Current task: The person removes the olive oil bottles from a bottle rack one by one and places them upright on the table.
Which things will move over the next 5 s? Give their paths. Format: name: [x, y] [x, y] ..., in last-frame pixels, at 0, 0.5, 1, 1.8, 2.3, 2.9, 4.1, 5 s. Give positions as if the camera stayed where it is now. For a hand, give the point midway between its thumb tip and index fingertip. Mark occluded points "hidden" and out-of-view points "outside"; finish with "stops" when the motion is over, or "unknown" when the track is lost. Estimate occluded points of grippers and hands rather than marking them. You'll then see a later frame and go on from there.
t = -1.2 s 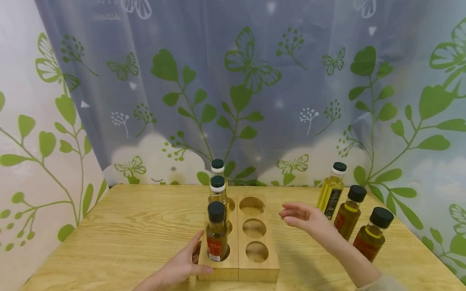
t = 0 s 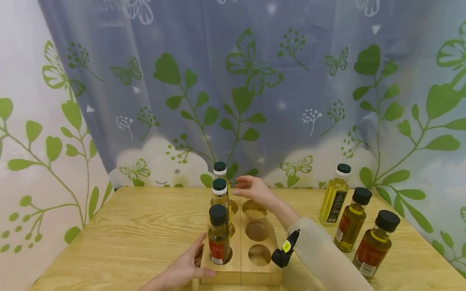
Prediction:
square olive oil bottle with black label: [220, 175] [220, 175] [221, 177] [223, 177] [230, 180] [247, 174] [288, 184] [289, 196]
right hand: [234, 183] [227, 184] [223, 185] [224, 185] [232, 172] [249, 165] [288, 174] [289, 184]

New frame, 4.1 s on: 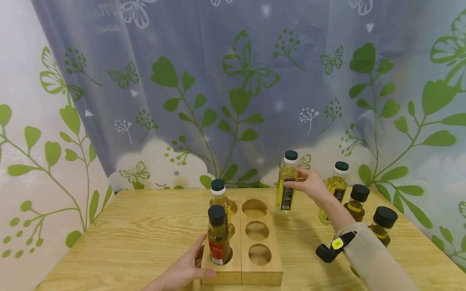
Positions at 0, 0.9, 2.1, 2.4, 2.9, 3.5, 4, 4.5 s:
square olive oil bottle with black label: [287, 183] [288, 195] stops
right hand: [286, 173] [288, 183] [294, 196] [281, 201] [255, 200] [230, 201] [223, 203] [221, 204]

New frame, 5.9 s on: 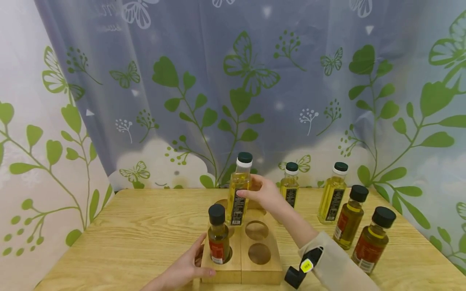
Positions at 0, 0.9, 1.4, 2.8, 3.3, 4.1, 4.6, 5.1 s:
square olive oil bottle with black label: [240, 192] [284, 192] [292, 206] [292, 216] stops
right hand: [242, 181] [285, 180] [293, 193] [299, 202] [298, 214] [240, 220] [220, 226] [216, 230]

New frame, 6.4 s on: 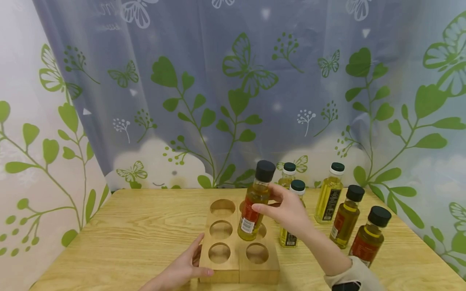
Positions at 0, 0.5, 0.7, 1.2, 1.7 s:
round olive oil bottle with red label: [256, 203] [288, 208] [298, 213] [303, 237] [302, 245]
right hand: [253, 195] [286, 196] [292, 203] [301, 225] [296, 232]

